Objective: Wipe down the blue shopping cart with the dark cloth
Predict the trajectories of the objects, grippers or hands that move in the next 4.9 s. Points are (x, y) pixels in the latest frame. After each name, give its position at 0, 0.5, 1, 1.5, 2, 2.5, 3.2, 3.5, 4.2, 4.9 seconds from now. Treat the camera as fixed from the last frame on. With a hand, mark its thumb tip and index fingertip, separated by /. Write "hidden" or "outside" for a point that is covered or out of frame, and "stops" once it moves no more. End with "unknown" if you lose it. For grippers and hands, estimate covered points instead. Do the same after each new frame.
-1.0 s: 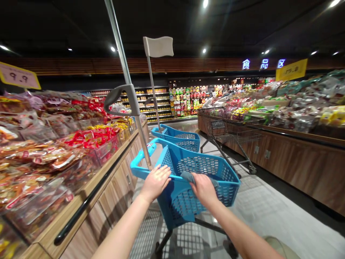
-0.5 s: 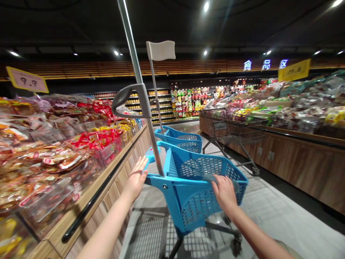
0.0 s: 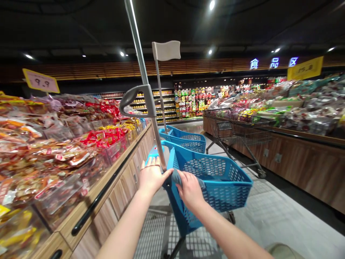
blue child-size shopping cart with flag: (201, 187) (202, 184) (205, 183) (199, 182) (203, 180) (202, 174) (205, 170) (200, 171) (212, 182) (203, 173)
dark gray-blue cloth: (179, 178) (226, 177) (189, 176) (240, 173) (196, 176) (212, 169) (222, 175) (219, 164) (246, 184) (236, 169)
left hand: (171, 169)/(158, 158) (174, 168)/(163, 160) (176, 170)/(167, 165) (179, 171)/(170, 166) (188, 179)/(177, 173) (184, 180)/(184, 166) (188, 181)/(186, 155) (181, 172)/(178, 154) (199, 184)/(194, 165) (189, 168)/(183, 161)
right hand: (178, 183)/(177, 171) (229, 181)/(229, 174) (190, 182)/(189, 174) (246, 176)/(243, 171) (197, 184)/(196, 171) (216, 172)/(212, 167) (230, 182)/(228, 170) (224, 164)/(221, 162) (250, 209)/(246, 189) (212, 172)/(214, 158)

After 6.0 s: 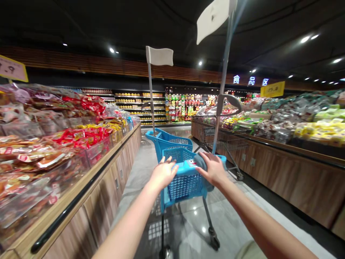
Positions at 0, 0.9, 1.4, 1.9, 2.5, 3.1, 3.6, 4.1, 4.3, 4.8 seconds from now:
blue child-size shopping cart with flag: (184, 176) (176, 176) (169, 174) (168, 182) (178, 191) (181, 189) (184, 184) (188, 176) (189, 177) (188, 180)
dark gray-blue cloth: (202, 164) (195, 162) (200, 157) (198, 170) (228, 178) (189, 183) (218, 168) (182, 187) (206, 171) (207, 173)
left hand: (178, 167)/(177, 163) (177, 170)/(175, 165) (193, 187)/(190, 169) (175, 191)/(171, 176) (157, 193)/(156, 186) (163, 191)/(165, 189) (161, 196)/(162, 199) (178, 197)/(179, 199) (178, 199)/(180, 202) (165, 187)/(164, 179)
right hand: (197, 168)/(200, 153) (194, 163)/(192, 157) (196, 154)/(194, 152) (193, 167)/(189, 167) (230, 172)/(224, 169) (185, 189)/(183, 179) (219, 170)/(215, 163) (188, 192)/(183, 184) (208, 172)/(205, 167) (210, 177)/(207, 169)

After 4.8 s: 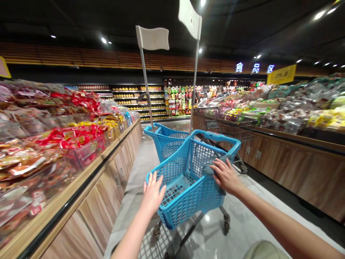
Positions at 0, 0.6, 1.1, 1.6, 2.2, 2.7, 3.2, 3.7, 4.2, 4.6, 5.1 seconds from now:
blue child-size shopping cart with flag: (190, 178) (191, 177) (192, 175) (190, 176) (191, 181) (193, 188) (191, 183) (187, 182) (185, 184) (183, 185) (181, 186)
dark gray-blue cloth: (210, 170) (196, 180) (218, 164) (193, 184) (217, 168) (203, 221) (215, 200) (220, 198) (202, 225) (213, 220) (202, 230)
left hand: (164, 186)/(163, 177) (165, 198)/(166, 187) (167, 193)/(168, 187) (163, 195)/(166, 190) (162, 174)/(157, 164) (161, 186)/(162, 172) (167, 193)/(169, 182) (181, 203)/(178, 186) (181, 183)/(180, 177) (180, 188)/(180, 188) (183, 186)/(182, 183)
right hand: (214, 174)/(210, 166) (195, 182)/(196, 179) (208, 168)/(207, 166) (196, 187)/(193, 181) (216, 165)/(213, 164) (207, 221)/(200, 212) (212, 198)/(207, 199) (211, 208)/(208, 201) (201, 237)/(200, 210) (217, 228)/(213, 211) (204, 245)/(200, 225)

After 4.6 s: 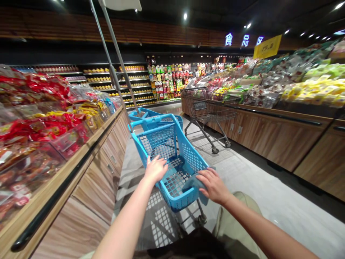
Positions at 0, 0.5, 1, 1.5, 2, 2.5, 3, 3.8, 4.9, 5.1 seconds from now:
blue child-size shopping cart with flag: (170, 162) (168, 163) (167, 163) (167, 159) (166, 156) (169, 157) (168, 163) (170, 163) (173, 159) (169, 162)
dark gray-blue cloth: (195, 184) (186, 192) (206, 171) (198, 183) (198, 169) (202, 168) (191, 155) (156, 161) (163, 157) (194, 159)
left hand: (167, 165)/(168, 165) (169, 162)/(169, 160) (178, 162)/(177, 160) (169, 163)/(166, 166) (161, 157)/(154, 157) (165, 159)/(157, 159) (132, 149)/(108, 134) (131, 147)/(128, 136) (139, 147)/(135, 135) (134, 149)/(128, 136)
right hand: (198, 189)/(196, 178) (187, 202)/(185, 190) (201, 178)/(198, 175) (197, 183)/(195, 178) (195, 169)/(193, 165) (180, 164)/(178, 162) (191, 158)/(189, 153) (151, 166)/(153, 153) (163, 159)/(162, 152) (193, 158)/(192, 152)

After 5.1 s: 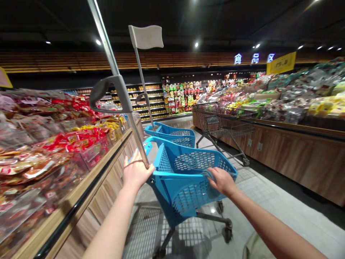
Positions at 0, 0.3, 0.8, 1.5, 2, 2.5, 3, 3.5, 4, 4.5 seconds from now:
blue child-size shopping cart with flag: (183, 180) (183, 179) (184, 180) (179, 183) (173, 180) (167, 167) (166, 165) (169, 170) (171, 177) (176, 175)
dark gray-blue cloth: (210, 178) (226, 179) (184, 176) (220, 177) (218, 196) (184, 174) (203, 179) (201, 185) (217, 184) (198, 187)
left hand: (150, 164)/(145, 150) (151, 163)/(146, 150) (148, 163)/(145, 152) (139, 156)/(123, 143) (181, 169)/(174, 159) (166, 163)/(165, 154) (168, 163)/(164, 153) (169, 162)/(161, 156) (161, 168)/(161, 156) (160, 182)/(153, 170)
right hand: (209, 177)/(207, 170) (223, 173)/(222, 169) (181, 177)/(183, 170) (218, 177)/(218, 172) (207, 173)/(210, 179) (187, 179)/(182, 168) (209, 182)/(198, 175) (207, 194)/(200, 182) (221, 179)/(214, 171) (198, 196)/(192, 191)

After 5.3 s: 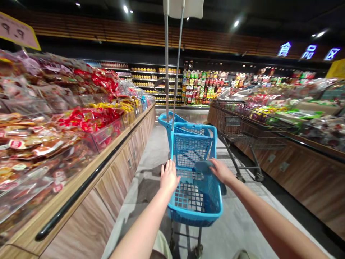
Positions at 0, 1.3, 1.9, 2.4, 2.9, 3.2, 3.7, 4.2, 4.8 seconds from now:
dark gray-blue cloth: (205, 168) (210, 178) (192, 185) (234, 174) (202, 182) (241, 176) (195, 186) (226, 175) (218, 177)
left hand: (177, 176)/(174, 162) (170, 167)/(171, 158) (165, 179)/(158, 170) (164, 177)/(158, 170) (161, 176)/(157, 171) (164, 175)/(160, 171) (165, 176)/(162, 172) (167, 176)/(163, 171) (165, 180)/(162, 173)
right hand: (210, 168)/(207, 161) (212, 177)/(209, 171) (193, 190)/(190, 183) (237, 177)/(236, 169) (211, 188)/(207, 182) (240, 176)/(239, 171) (192, 194)/(187, 186) (221, 166)/(223, 165) (214, 174)/(213, 170)

